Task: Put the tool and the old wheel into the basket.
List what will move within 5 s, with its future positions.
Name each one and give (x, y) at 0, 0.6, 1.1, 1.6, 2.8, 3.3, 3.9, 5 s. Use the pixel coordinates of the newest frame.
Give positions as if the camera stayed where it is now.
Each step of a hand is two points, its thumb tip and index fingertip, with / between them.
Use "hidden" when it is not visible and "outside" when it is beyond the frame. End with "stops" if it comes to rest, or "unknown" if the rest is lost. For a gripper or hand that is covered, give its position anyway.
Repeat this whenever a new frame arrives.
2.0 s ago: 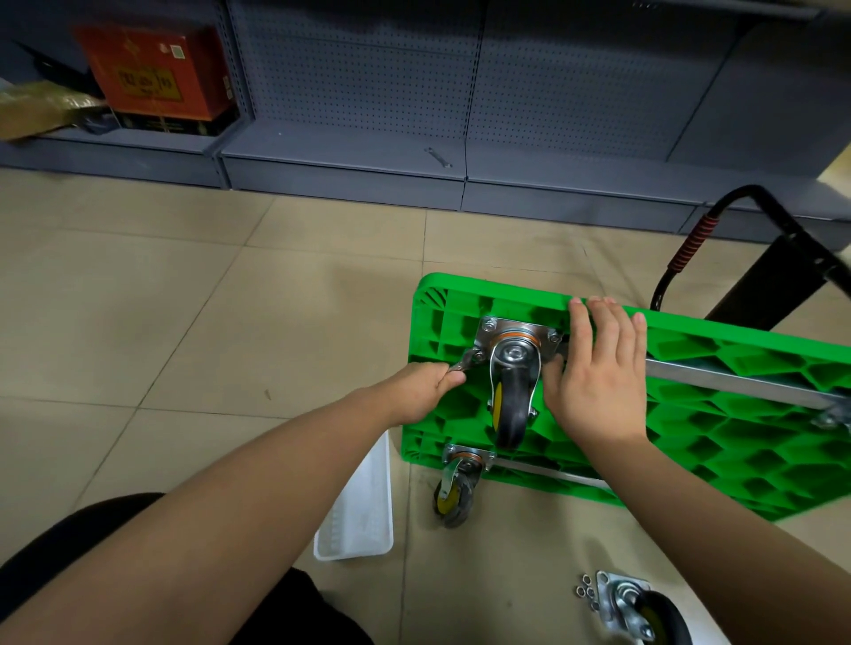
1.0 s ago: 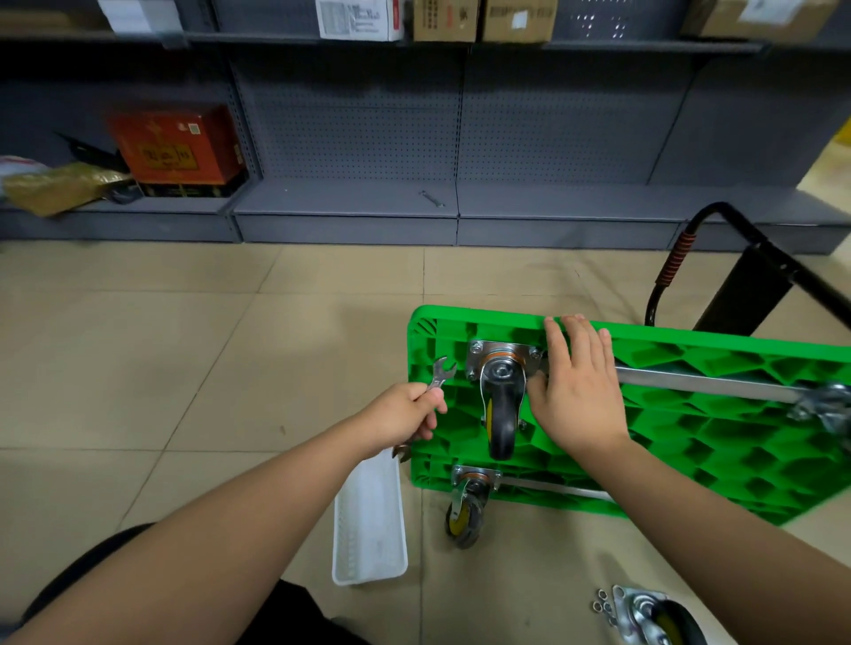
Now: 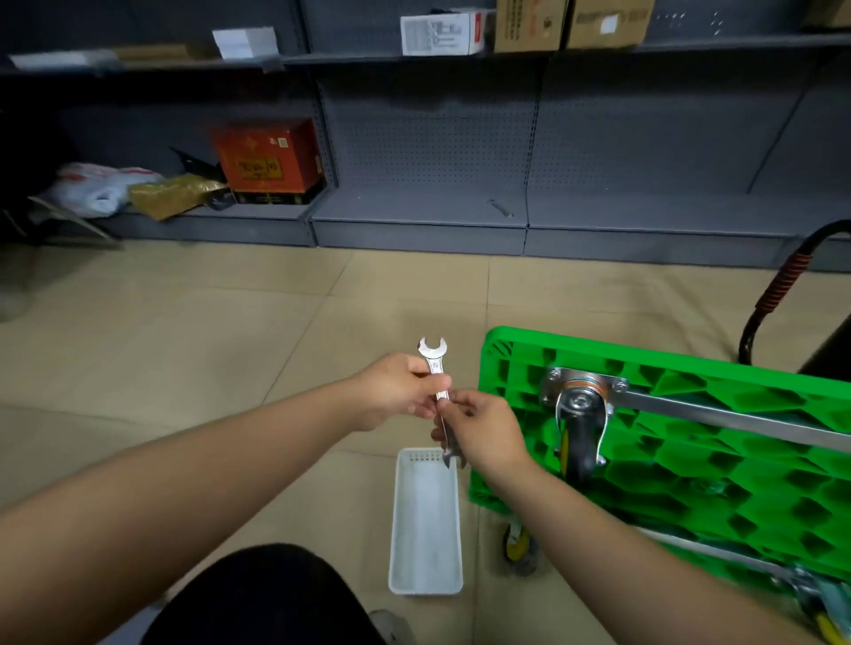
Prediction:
silver open-end wrench: (441, 399) (423, 534) stops
left hand: (446, 382)/(445, 391) (409, 517)/(420, 527) (412, 514)/(422, 528) (409, 439)/(420, 446) outside outside outside/(605, 625) outside/(571, 620)
right hand: (442, 404)/(434, 411) (425, 544)/(408, 539) (419, 536)/(412, 544) (419, 440)/(417, 455) outside outside outside outside

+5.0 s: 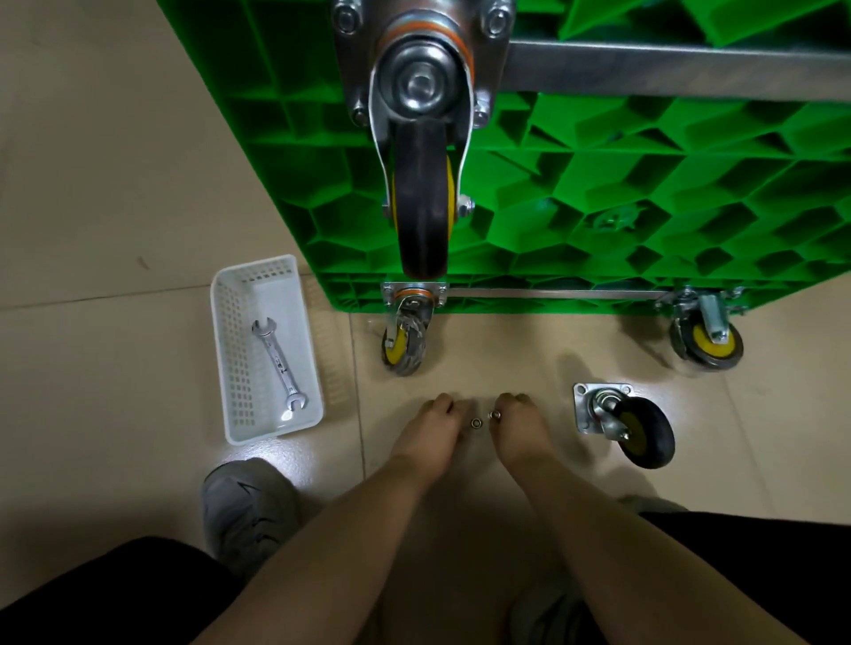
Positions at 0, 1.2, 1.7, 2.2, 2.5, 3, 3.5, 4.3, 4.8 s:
black and yellow caster wheel: (629, 426) (629, 426) (629, 426) (629, 426) (615, 410) (609, 406) (563, 380) (331, 316) (308, 337)
bunch of small metal nuts: (485, 419) (283, 377) (274, 425) stops
left hand: (451, 426)/(463, 394) (262, 388)/(262, 389) (262, 392)/(261, 402) (438, 373)/(428, 371) (579, 398)/(561, 401) (594, 409)/(589, 409) (560, 380)/(558, 369) (282, 358)/(281, 375) (226, 360)/(237, 376)
right hand: (496, 416)/(498, 411) (306, 386)/(298, 380) (324, 386)/(318, 393) (497, 374)/(499, 375) (614, 399)/(629, 382) (611, 424)/(639, 401) (581, 394)/(600, 361) (282, 351)/(317, 297) (239, 356)/(284, 326)

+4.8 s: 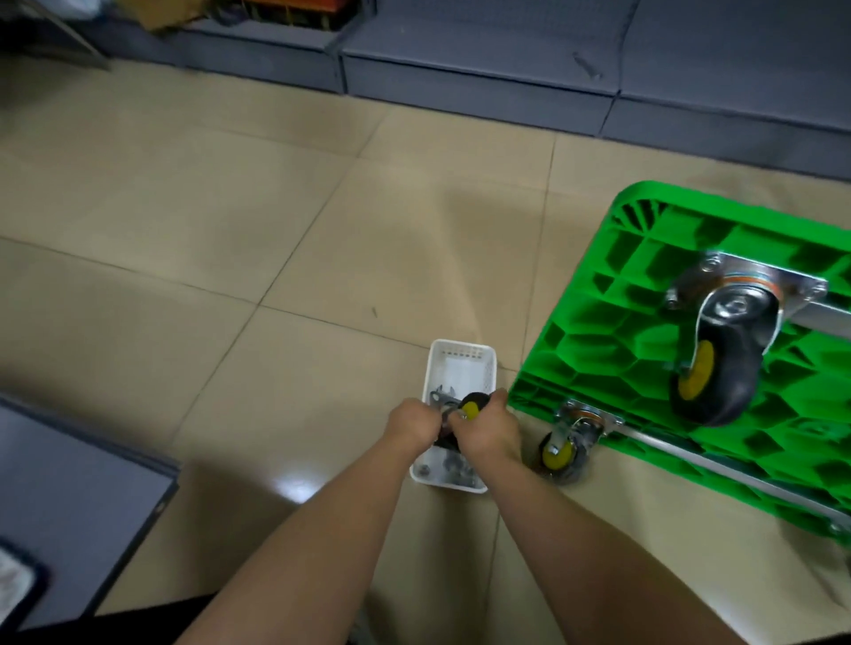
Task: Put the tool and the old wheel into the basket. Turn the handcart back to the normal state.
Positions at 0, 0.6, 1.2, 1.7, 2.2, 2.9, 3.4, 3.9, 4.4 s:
green platform handcart: (758, 392) (758, 392) (758, 392) (758, 392) (758, 392) (758, 392) (758, 392) (758, 392) (749, 453)
black and yellow caster wheel: (464, 414) (447, 435) (490, 215) stops
white plastic basket: (455, 406) (455, 406) (452, 410) (478, 212) stops
left hand: (438, 411)/(434, 425) (412, 421)/(418, 440) (433, 439)/(441, 455) (442, 284)/(451, 288) (506, 80)/(524, 69) outside outside outside outside
right hand: (456, 412)/(489, 403) (443, 423)/(469, 427) (466, 455)/(452, 456) (477, 298)/(480, 303) (599, 106)/(574, 102) outside outside outside outside

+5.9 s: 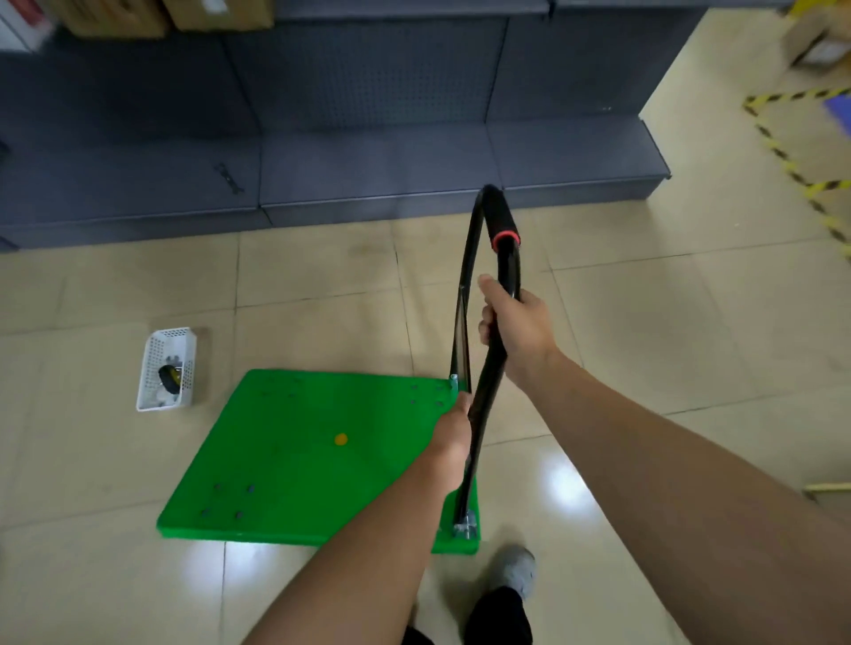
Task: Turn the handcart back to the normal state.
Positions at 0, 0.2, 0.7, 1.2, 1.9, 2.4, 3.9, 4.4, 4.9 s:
green platform handcart: (340, 440) (338, 463) (352, 533) (357, 541) (295, 525) (222, 513) (422, 229) (345, 193) (329, 174)
left hand: (466, 395)/(485, 409) (484, 459)/(492, 482) (548, 644)/outside (605, 579)/(588, 555) (503, 585)/(503, 584) (403, 561)/(403, 559) (585, 202)/(585, 194) (495, 143)/(494, 144) (458, 102)/(459, 99)
right hand: (477, 284)/(487, 303) (480, 339)/(496, 355) (516, 576)/(529, 571) (518, 455)/(531, 477) (433, 479)/(441, 473) (344, 457)/(348, 455) (555, 157)/(565, 157) (465, 107)/(472, 104) (424, 75)/(428, 74)

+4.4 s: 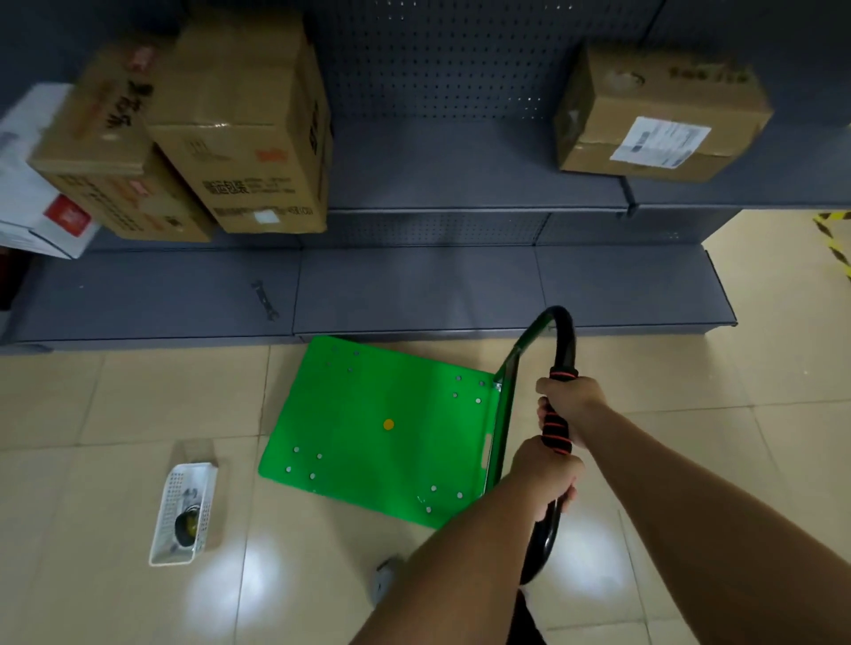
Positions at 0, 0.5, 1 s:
green platform handcart: (388, 426) (379, 367) (390, 347)
left hand: (575, 480)/(573, 478) (530, 389)/(531, 386) (531, 363)/(530, 360)
right hand: (537, 394)/(546, 395) (490, 327)/(494, 328) (483, 307)/(490, 310)

